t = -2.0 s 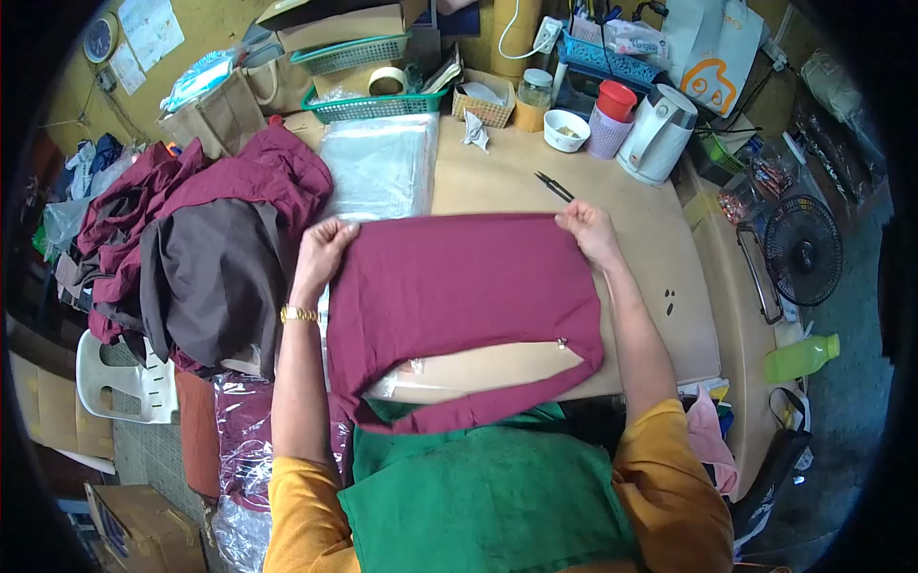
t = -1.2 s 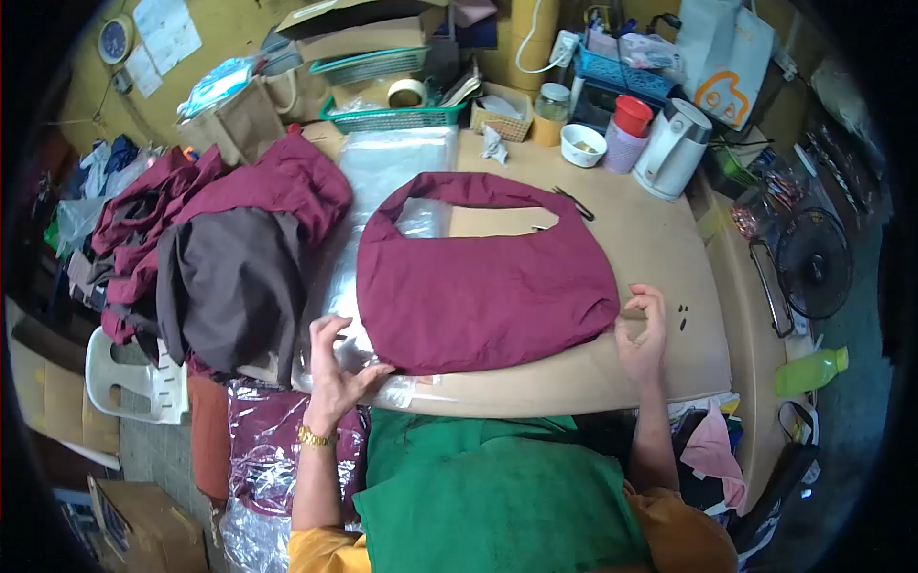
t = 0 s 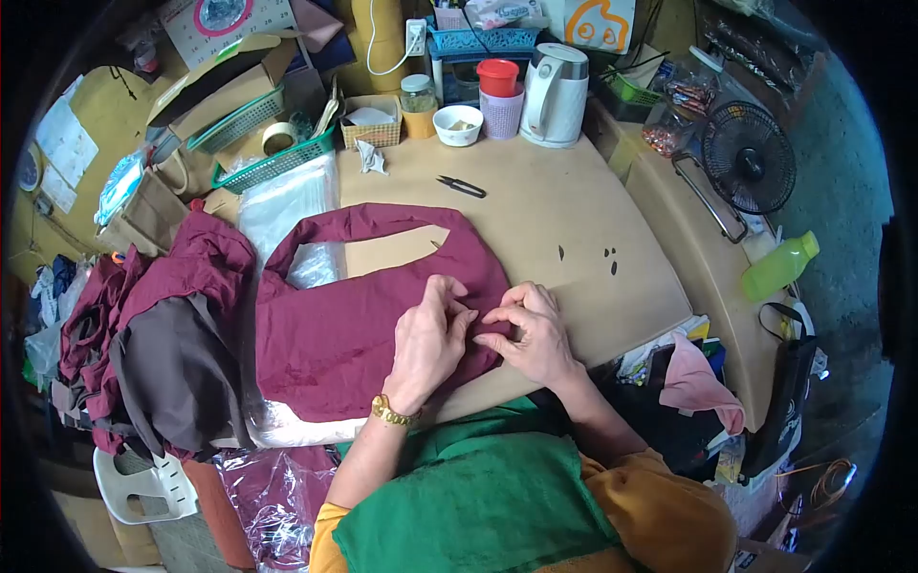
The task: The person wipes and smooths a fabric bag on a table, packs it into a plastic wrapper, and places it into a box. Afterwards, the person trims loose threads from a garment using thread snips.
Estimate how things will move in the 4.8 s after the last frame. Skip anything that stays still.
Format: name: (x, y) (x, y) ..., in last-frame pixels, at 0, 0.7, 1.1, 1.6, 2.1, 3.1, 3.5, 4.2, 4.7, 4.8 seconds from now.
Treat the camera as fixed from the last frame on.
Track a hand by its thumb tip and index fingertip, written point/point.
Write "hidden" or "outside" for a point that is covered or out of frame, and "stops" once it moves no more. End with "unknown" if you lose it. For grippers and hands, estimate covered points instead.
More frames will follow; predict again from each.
maroon fabric shoulder bag: (376, 324) (390, 323) (397, 313) (400, 314) (389, 297) (396, 332) (383, 333) (413, 324) (407, 330) (403, 328)
left hand: (466, 314)/(456, 292) (490, 347)/(473, 338) (471, 345)/(446, 350) (442, 287)/(430, 278) (393, 252)/(382, 256) (389, 397)/(358, 333) (284, 383)/(290, 378) (311, 365)/(307, 368) (359, 422)/(359, 439) (332, 411)/(313, 413)
right hand: (483, 336)/(494, 321) (507, 296)/(515, 299) (486, 285)/(498, 274) (537, 293)/(533, 289) (523, 313)/(523, 325) (507, 309)/(522, 290) (504, 316)/(505, 318) (326, 359)/(338, 348) (326, 340)/(338, 332) (310, 348)/(326, 340)

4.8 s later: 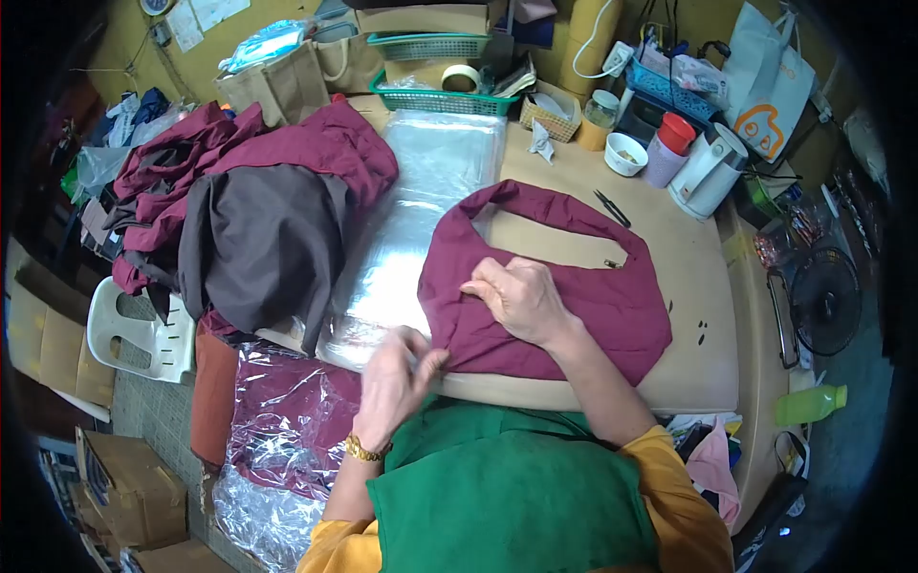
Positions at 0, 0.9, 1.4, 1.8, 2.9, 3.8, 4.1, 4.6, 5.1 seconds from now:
maroon fabric shoulder bag: (552, 308) (534, 291) (534, 299) (529, 296) (526, 299) (524, 304) (523, 321) (523, 330) (523, 332)
left hand: (444, 356)/(419, 349) (415, 293)/(389, 255) (444, 328)/(424, 310) (410, 338)/(412, 334) (486, 318)/(474, 273) (446, 377)/(458, 359) (518, 385)/(509, 329) (489, 307)/(453, 257) (449, 256)/(452, 263)
right hand: (464, 286)/(485, 286) (637, 305)/(666, 274) (622, 326)/(632, 295) (625, 335)/(636, 336) (557, 318)/(585, 271) (551, 363)/(579, 276) (545, 384)/(573, 303) (552, 321)/(587, 276) (602, 255)/(615, 233)

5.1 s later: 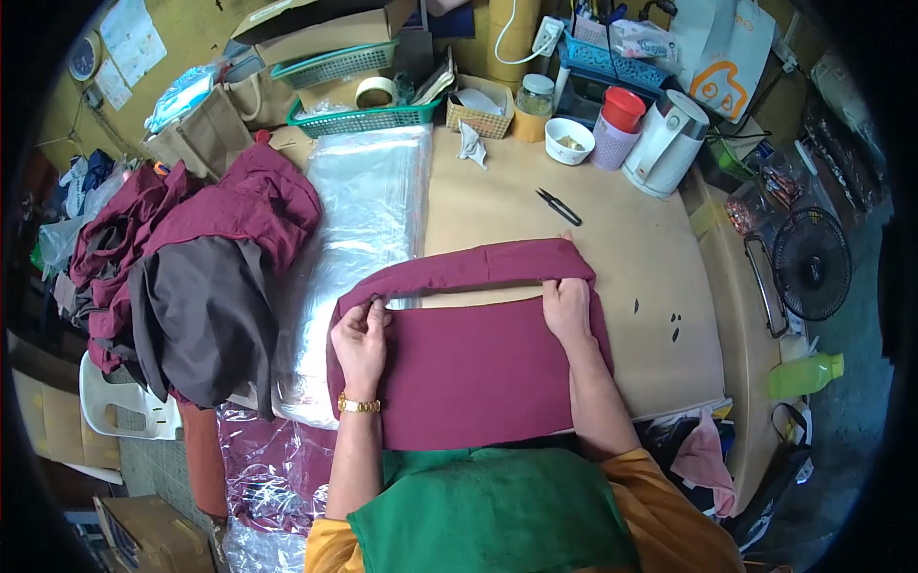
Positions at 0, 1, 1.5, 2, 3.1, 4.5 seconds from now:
small crumpled white cloth: (472, 145) (472, 145) (472, 145) (466, 141) (459, 324) (446, 322)
left hand: (377, 302)/(384, 306) (369, 306)/(386, 334) (368, 296)/(381, 284) (498, 372)/(493, 328) (499, 387)/(484, 344) (496, 386)/(480, 344)
right hand: (547, 269)/(560, 240) (369, 284)/(390, 281) (459, 228)/(475, 223) (470, 147)/(471, 145) (473, 324)/(473, 323) (457, 319)/(457, 315)

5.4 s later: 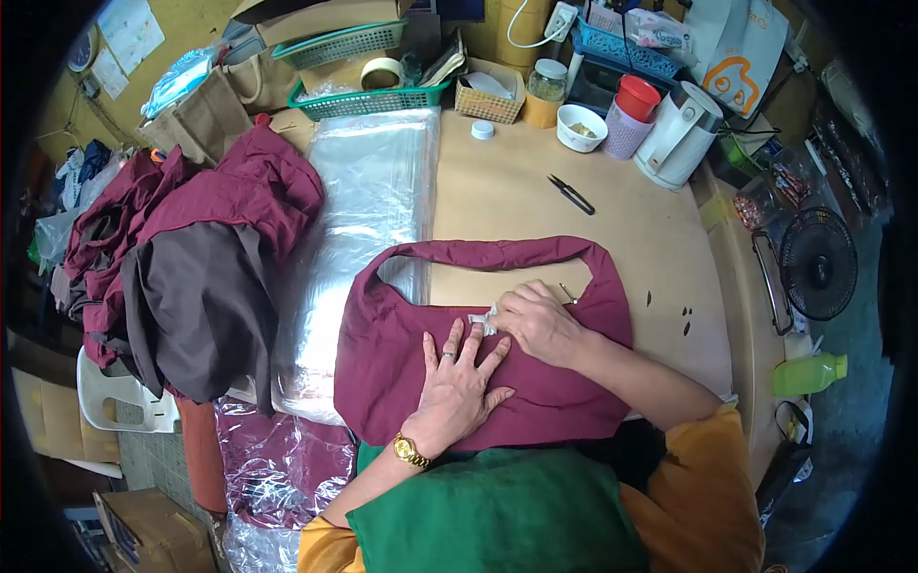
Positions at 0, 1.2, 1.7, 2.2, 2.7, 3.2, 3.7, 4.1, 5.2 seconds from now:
small crumpled white cloth: (485, 321) (511, 311) (523, 277) (485, 312) (477, 330) (517, 324) (474, 334) (474, 336) (511, 325)
left hand: (512, 391)/(505, 341) (512, 391)/(504, 339) (486, 332)/(481, 278) (485, 376)/(481, 336) stops
right hand: (506, 327)/(501, 324) (524, 311)/(519, 309) (534, 277)/(533, 276) (505, 303)/(504, 302) (496, 325)/(495, 330) (531, 317)/(527, 323) (497, 327)/(495, 335) (495, 327)/(490, 333) (536, 318)/(537, 321)

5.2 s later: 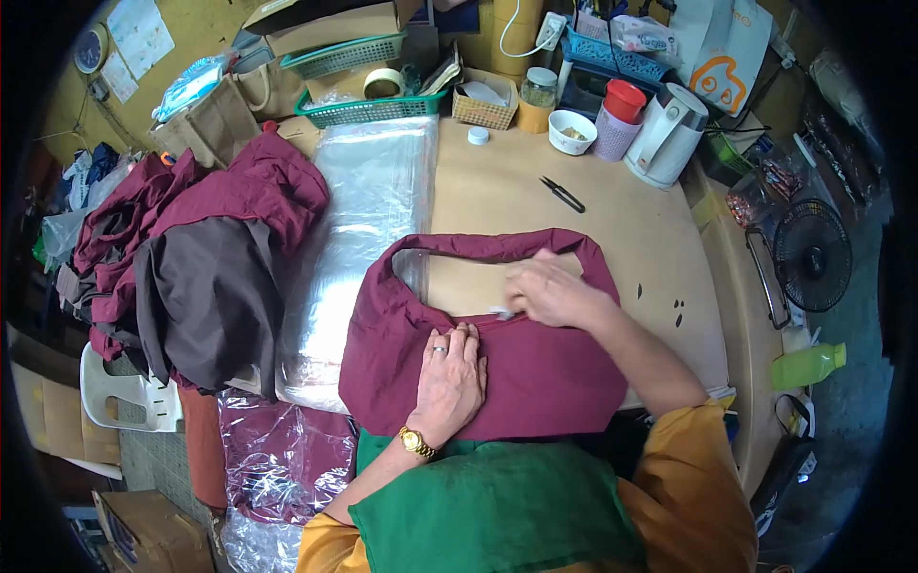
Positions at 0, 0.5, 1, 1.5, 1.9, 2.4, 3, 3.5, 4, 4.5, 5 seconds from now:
maroon fabric shoulder bag: (493, 367) (497, 372) (497, 361) (501, 356) (504, 365) (506, 370) (504, 359) (485, 355) (487, 348) (482, 352) (479, 360)
small crumpled white cloth: (502, 311) (478, 332) (506, 316) (520, 267) (514, 274) (473, 316) (530, 286) (559, 297) (540, 206) (494, 280) (424, 253)
left hand: (481, 359)/(472, 325) (484, 362)/(473, 321) (496, 381)/(475, 324) (497, 371)/(481, 312) (495, 373)/(483, 329) (496, 374)/(484, 328) (497, 379)/(483, 328) (435, 340)/(400, 293) (473, 361)/(456, 310) (379, 282)/(355, 248) (389, 299)/(399, 271)
right hand: (528, 308)/(529, 310) (494, 339)/(494, 337) (525, 315)/(523, 314) (527, 274)/(525, 271) (525, 275)/(524, 271) (484, 320)/(479, 318) (546, 295)/(542, 293) (567, 302)/(569, 297) (544, 210)/(545, 210) (501, 278)/(493, 262) (423, 255)/(431, 198)

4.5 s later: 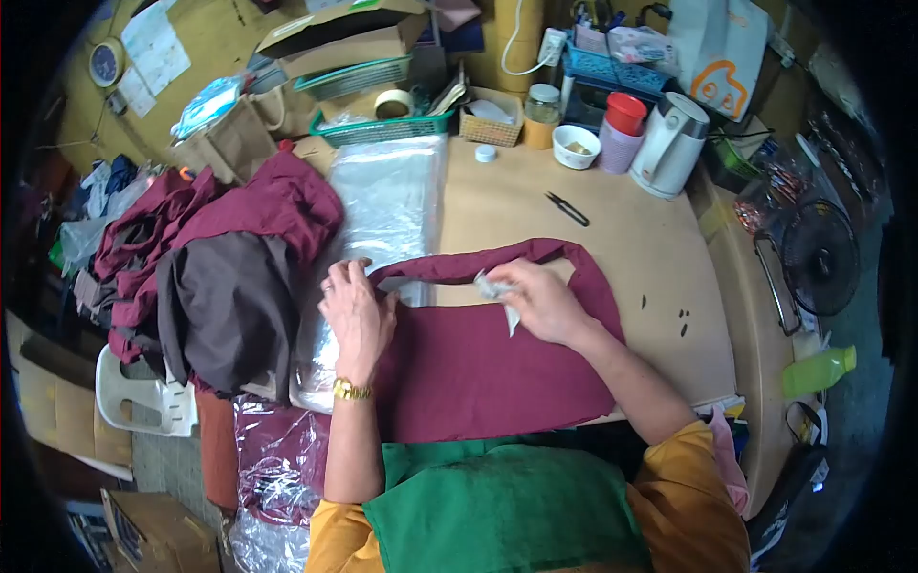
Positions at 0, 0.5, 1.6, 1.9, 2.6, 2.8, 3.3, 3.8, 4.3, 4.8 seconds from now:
maroon fabric shoulder bag: (485, 361) (482, 369) (491, 377) (495, 379) (498, 383) (499, 381) (501, 384) stops
small crumpled white cloth: (496, 292) (430, 267) (414, 328) (427, 348) (438, 349) (463, 301) (437, 329) (433, 314) (434, 307) (439, 334)
left hand: (388, 294)/(365, 262) (399, 311)/(407, 284) (420, 346)/(416, 289) (419, 345)/(416, 292) (432, 349)/(419, 293) (442, 343)/(415, 288) (437, 345)/(416, 292) stops
right hand: (502, 291)/(494, 275) (430, 269)/(436, 215) (422, 319)/(427, 319) (428, 348)/(436, 350) (442, 347)/(445, 346) (466, 298)/(466, 296) (449, 326)/(446, 327) (449, 315)/(447, 317) (443, 312)/(445, 314) (447, 334)/(449, 334)

